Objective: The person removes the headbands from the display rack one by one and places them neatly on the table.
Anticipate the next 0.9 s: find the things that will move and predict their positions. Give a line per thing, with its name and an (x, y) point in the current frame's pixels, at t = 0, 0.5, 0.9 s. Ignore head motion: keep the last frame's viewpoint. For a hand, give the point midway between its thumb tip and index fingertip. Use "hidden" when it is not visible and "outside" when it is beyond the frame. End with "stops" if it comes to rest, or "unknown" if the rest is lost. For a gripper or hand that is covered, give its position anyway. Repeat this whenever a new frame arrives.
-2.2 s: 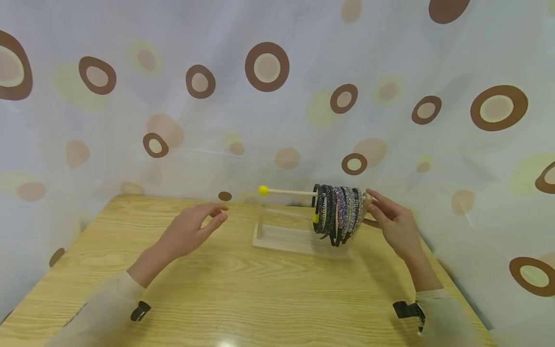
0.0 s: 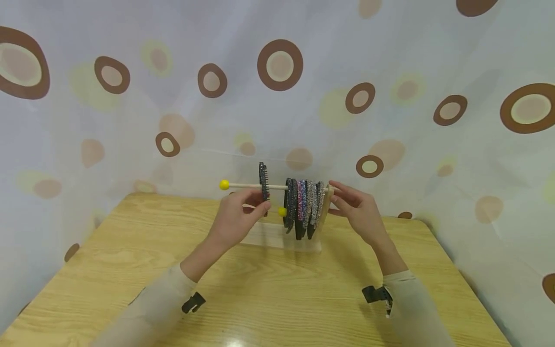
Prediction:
black toothed headband: (264, 186) (240, 173) (202, 166)
left hand: (277, 200) (235, 180) (189, 168)

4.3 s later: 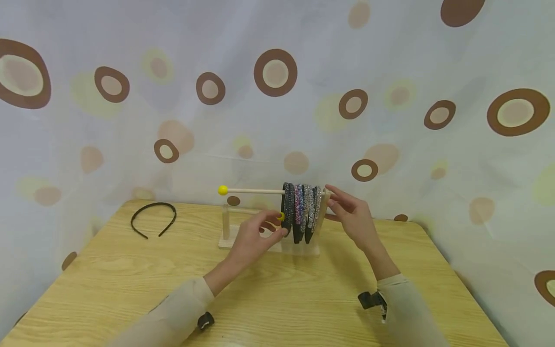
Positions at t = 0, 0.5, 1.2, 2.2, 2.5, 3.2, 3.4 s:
black toothed headband: (286, 207) (286, 208) (283, 208) (252, 182) (235, 170) (177, 161) (171, 177)
left hand: (291, 220) (293, 222) (288, 218) (250, 194) (229, 185) (156, 161) (153, 170)

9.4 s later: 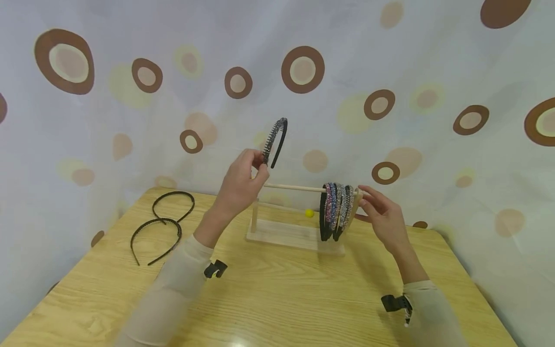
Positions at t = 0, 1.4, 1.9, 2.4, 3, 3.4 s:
dark gray toothed headband: (275, 144) (219, 190) (215, 200) (214, 204) stops
left hand: (272, 164) (212, 183) (208, 193) (205, 196) (206, 199) (218, 177)

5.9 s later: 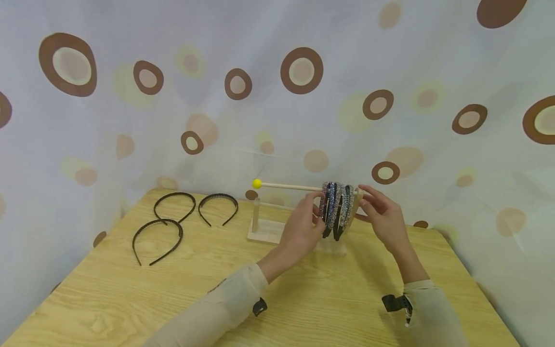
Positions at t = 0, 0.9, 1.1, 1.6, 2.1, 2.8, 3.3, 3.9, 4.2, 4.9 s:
pink multicolored rhinestone headband: (325, 206) (306, 187) (298, 181) (287, 163) (272, 147) (233, 181) (218, 219) (218, 236) (209, 239) (206, 244)
left hand: (326, 205) (315, 192) (308, 188) (297, 175) (280, 159) (236, 185) (220, 211) (210, 224) (204, 228) (199, 234)

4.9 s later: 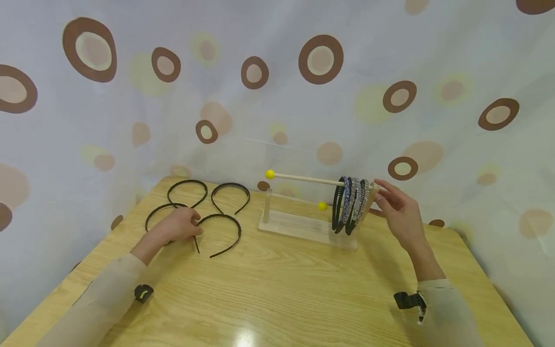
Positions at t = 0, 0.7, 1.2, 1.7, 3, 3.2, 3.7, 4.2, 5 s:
wooden headband rack with yellow knobs: (314, 210) (314, 211) (314, 210) (313, 211) (314, 212) (314, 211) (314, 212) (315, 212) (327, 212)
blue rhinestone headband: (343, 203) (343, 203) (343, 203) (343, 204) (339, 197) (337, 192) (331, 178) (320, 159) (296, 139)
left hand: (211, 223) (243, 213) (307, 213) (343, 198) (345, 203) (341, 199) (329, 188) (318, 172) (288, 151)
right hand: (377, 187) (378, 188) (379, 187) (378, 188) (377, 188) (378, 188) (377, 188) (379, 188) (390, 188)

